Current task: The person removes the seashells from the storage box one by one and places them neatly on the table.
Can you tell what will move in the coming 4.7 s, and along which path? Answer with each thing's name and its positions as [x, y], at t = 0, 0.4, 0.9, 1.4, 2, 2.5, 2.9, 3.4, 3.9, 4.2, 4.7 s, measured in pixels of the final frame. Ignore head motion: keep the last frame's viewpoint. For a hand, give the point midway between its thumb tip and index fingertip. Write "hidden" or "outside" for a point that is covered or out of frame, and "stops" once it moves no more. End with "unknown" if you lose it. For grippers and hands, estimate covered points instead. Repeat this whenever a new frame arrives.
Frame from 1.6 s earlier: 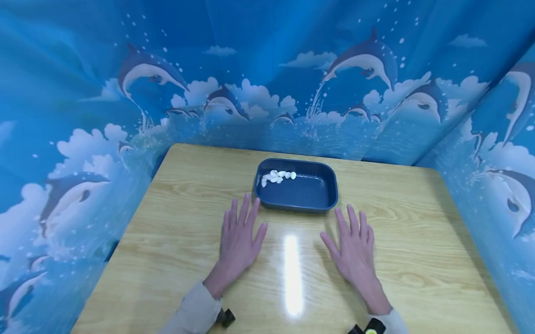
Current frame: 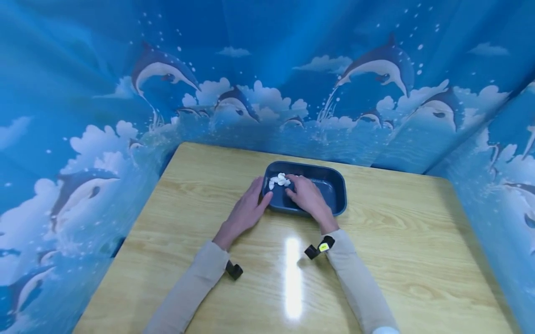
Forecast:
small white seashell: hidden [280, 183] [277, 190] [275, 193] [276, 191] [278, 190] [279, 191] [283, 194] [284, 198] [284, 197] [289, 197]
right hand: [285, 182] [281, 184] [277, 190] [274, 195] [276, 192] [280, 191] [278, 191] [282, 194] [281, 193] [283, 197] [289, 195]

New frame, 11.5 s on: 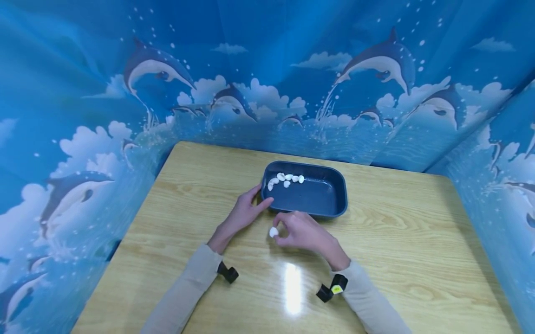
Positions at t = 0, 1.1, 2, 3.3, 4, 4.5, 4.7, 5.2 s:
right hand: [273, 234] [269, 236] [268, 236] [300, 195] [301, 185] stops

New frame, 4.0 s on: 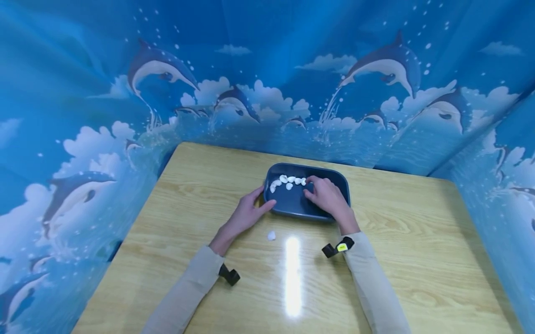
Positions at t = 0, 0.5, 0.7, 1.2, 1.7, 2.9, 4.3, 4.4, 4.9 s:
small white seashell: [303, 181] [303, 182] [303, 183] [305, 182] [305, 185] [309, 191] [306, 197] stops
right hand: [304, 187] [302, 185] [301, 185] [303, 184] [304, 185] [312, 190] [307, 196] stops

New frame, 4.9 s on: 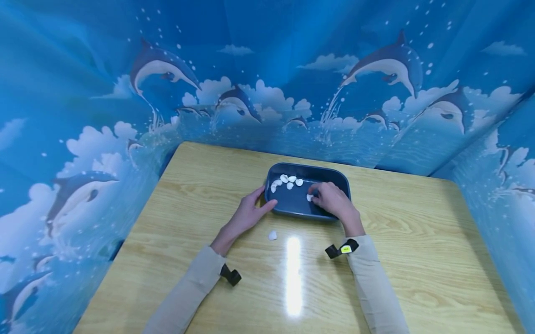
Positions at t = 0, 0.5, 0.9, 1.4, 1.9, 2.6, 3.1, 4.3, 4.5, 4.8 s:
small white seashell: [309, 198] [311, 196] [310, 197] [308, 198] [308, 199] [306, 198] [302, 198] [294, 214] [293, 217] [293, 222]
right hand: [308, 197] [309, 197] [309, 198] [308, 199] [308, 200] [306, 200] [303, 200] [294, 217] [294, 220] [293, 224]

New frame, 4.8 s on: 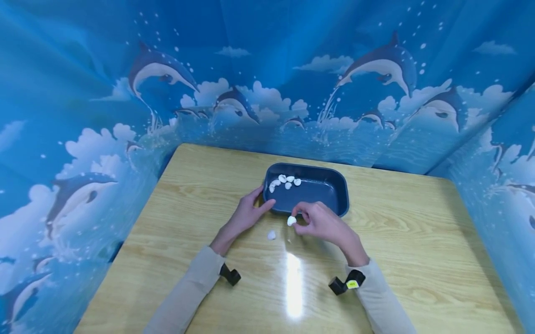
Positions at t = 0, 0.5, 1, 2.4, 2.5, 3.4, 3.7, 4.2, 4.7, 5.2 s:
small white seashell: [291, 221] [287, 235] stops
right hand: [292, 223] [287, 238] [283, 241] [284, 239] [284, 238] [297, 206] [296, 192] [280, 188] [277, 186] [277, 191]

